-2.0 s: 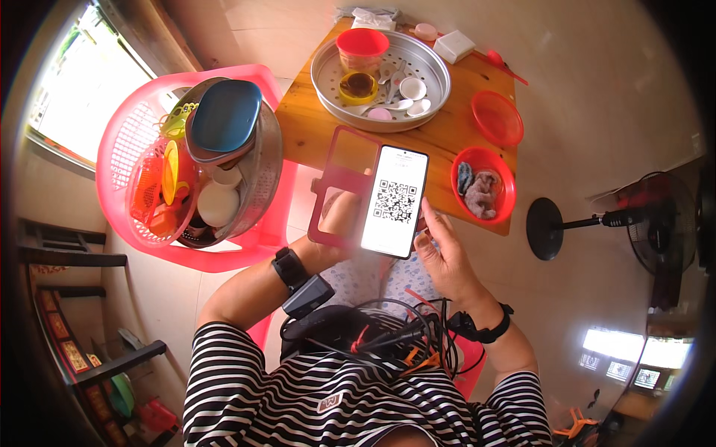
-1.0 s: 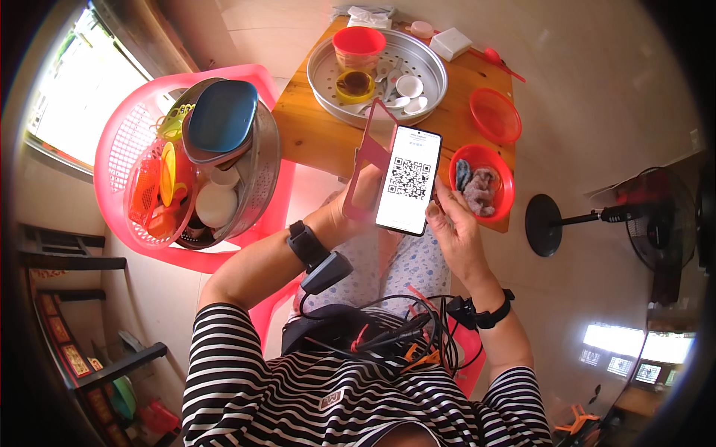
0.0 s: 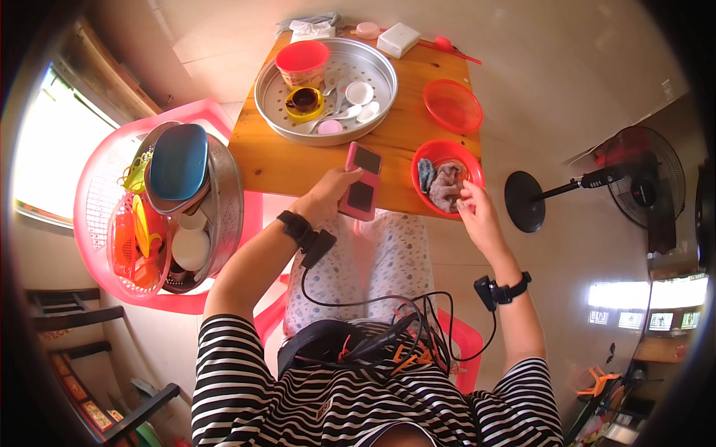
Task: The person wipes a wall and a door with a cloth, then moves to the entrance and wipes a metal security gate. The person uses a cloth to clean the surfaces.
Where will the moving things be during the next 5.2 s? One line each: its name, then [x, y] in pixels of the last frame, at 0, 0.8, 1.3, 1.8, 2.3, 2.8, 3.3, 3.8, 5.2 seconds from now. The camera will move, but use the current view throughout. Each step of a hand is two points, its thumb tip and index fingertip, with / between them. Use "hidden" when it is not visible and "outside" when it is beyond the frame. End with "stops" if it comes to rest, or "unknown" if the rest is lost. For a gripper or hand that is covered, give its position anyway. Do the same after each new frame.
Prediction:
grey and blue cleaning cloth: [442, 183] [436, 182] [442, 181] [460, 165] [462, 171] [470, 178] [470, 178] [464, 175] [457, 175]
left hand: [362, 170]/[368, 177] [360, 176]/[351, 168] [361, 171]/[353, 154] [447, 156]/[441, 154] [457, 149]/[468, 161] [471, 176]/[468, 177] [454, 182]/[455, 160] [459, 165]/[465, 176] [449, 196]/[449, 196]
right hand: [456, 204]/[462, 184] [443, 186]/[438, 177] [447, 192]/[441, 165] [461, 173]/[463, 159] [458, 174]/[462, 163] [481, 165]/[456, 160] [483, 160]/[456, 161] [470, 156]/[452, 163] [451, 175]/[449, 181]

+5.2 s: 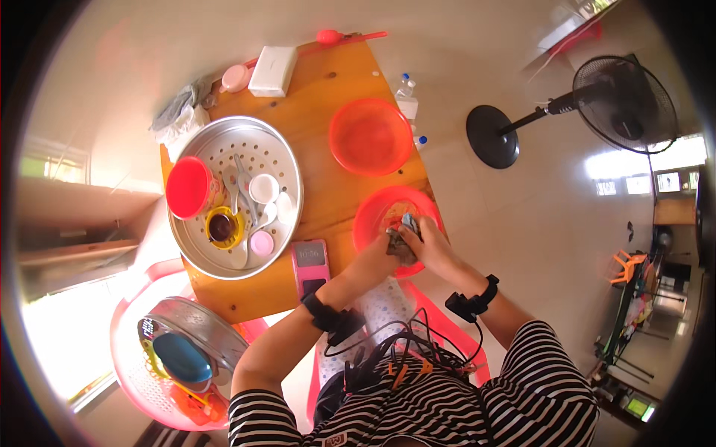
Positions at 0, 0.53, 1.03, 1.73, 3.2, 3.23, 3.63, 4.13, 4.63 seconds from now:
grey and blue cleaning cloth: [403, 239] [425, 271] [541, 318] [605, 243] [614, 75] [613, 72] outside hidden hidden
left hand: [405, 252]/[405, 243] [393, 286]/[401, 266] [382, 294]/[406, 277] [503, 221]/[487, 214] [514, 88]/[495, 82] [517, 93]/[498, 88] [544, 91]/[518, 80] outside outside
right hand: [399, 228]/[399, 227] [415, 256]/[398, 250] [551, 304]/[529, 286] [613, 233]/[591, 217] [619, 67]/[580, 50] [617, 61]/[580, 45] unknown

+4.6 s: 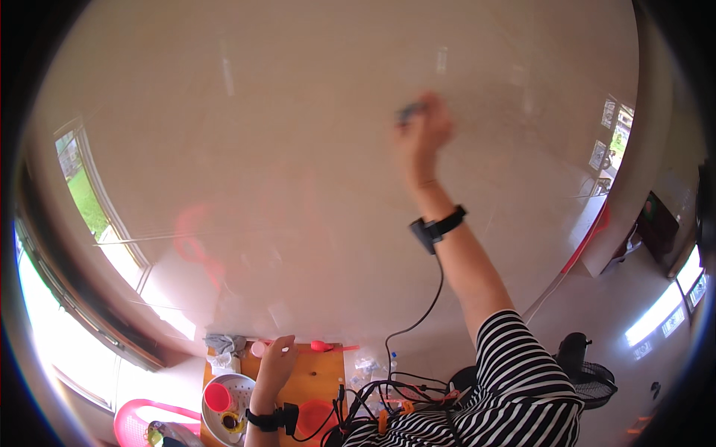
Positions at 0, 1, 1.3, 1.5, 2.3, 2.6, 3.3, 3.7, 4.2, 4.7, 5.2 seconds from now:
grey and blue cleaning cloth: [412, 115] [550, 67] [318, 36] outside [550, 0] [267, 68] outside [238, 213] [192, 103] [203, 243] [332, 210]
left hand: [296, 346]/[292, 337] [343, 244]/[339, 237] [347, 236]/[342, 228] [346, 235]/[341, 227] [349, 237]/[343, 230] [336, 259]/[330, 251] [276, 322]/[271, 316] [272, 345]/[267, 339] [269, 367]/[268, 361] [291, 394]/[288, 384] [303, 368]/[303, 361]
right hand: [410, 119]/[419, 109] [537, 56]/[545, 67] [308, 51]/[303, 40] outside outside [271, 94]/[266, 82] outside [256, 231]/[239, 222] [204, 114]/[189, 103] [217, 256]/[204, 251] [346, 224]/[331, 218]

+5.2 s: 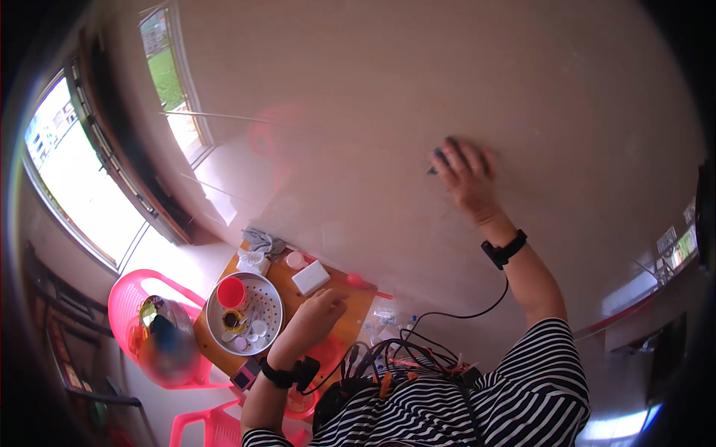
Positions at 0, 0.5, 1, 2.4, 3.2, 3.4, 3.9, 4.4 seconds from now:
grey and blue cleaning cloth: [445, 155] [557, 202] [371, 229] [588, 180] [549, 152] [645, 211] [669, 203] [665, 238]
left hand: [342, 305]/[344, 297] [349, 289]/[352, 279] [305, 320]/[305, 310] [371, 281]/[373, 273] [422, 215]/[425, 202] [438, 216]/[442, 203] [450, 211]/[448, 201] [446, 207]/[446, 199]
right hand: [452, 176]/[442, 162] [547, 204]/[562, 193] [379, 235]/[366, 230] [580, 186]/[586, 174] [542, 172]/[549, 153] [642, 214]/[652, 211] [666, 207]/[673, 205] [669, 236]/[674, 235]

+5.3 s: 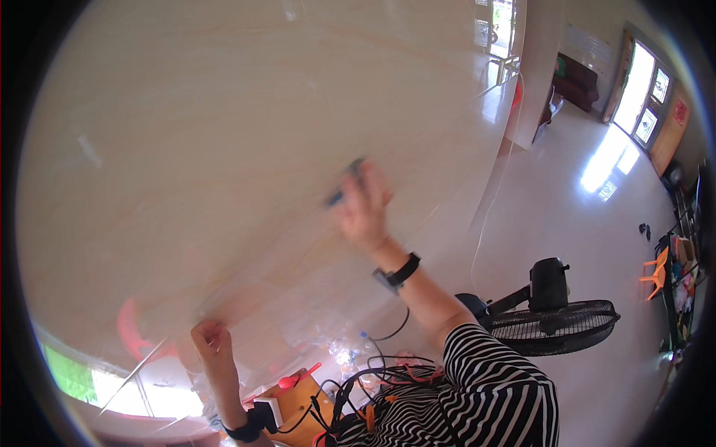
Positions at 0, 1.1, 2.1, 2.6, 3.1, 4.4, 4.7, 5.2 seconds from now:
grey and blue cleaning cloth: [348, 182] [276, 290] [248, 360] [150, 396] hidden hidden [302, 234] [377, 180]
left hand: [223, 332]/[213, 323] [226, 357]/[214, 343] [300, 446]/[287, 435] outside outside [298, 426]/[285, 410] [268, 392]/[255, 369] [211, 332]/[202, 319]
right hand: [346, 199]/[346, 176] [285, 297]/[268, 300] [258, 359]/[248, 366] [165, 399]/[153, 401] [322, 332]/[316, 334] [342, 308]/[328, 315] [320, 241]/[299, 241] [371, 188]/[387, 164]

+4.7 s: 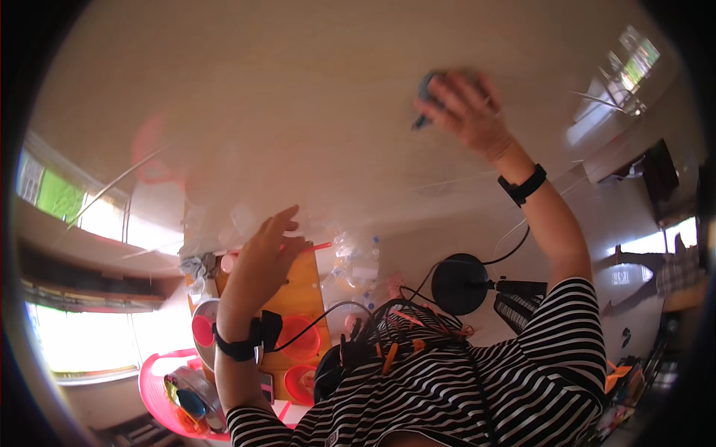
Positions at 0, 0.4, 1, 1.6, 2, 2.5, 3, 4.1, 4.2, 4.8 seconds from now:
grey and blue cleaning cloth: [434, 95] [516, 99] [524, 154] [495, 183] [615, 96] [404, 78] [388, 258] outside stops
left hand: [296, 242]/[294, 209] [277, 140]/[272, 122] [281, 138]/[272, 128] [270, 138]/[257, 141] [273, 136]/[261, 141] [276, 163]/[268, 140] [288, 209]/[289, 181] [482, 408]/[505, 374] [489, 406]/[503, 385] [517, 440]/[537, 415]
right hand: [445, 113]/[430, 99] [506, 102]/[533, 92] [522, 151]/[524, 150] [497, 172]/[491, 170] [612, 97]/[613, 91] [389, 96]/[388, 77] [381, 253]/[370, 235] outside outside outside

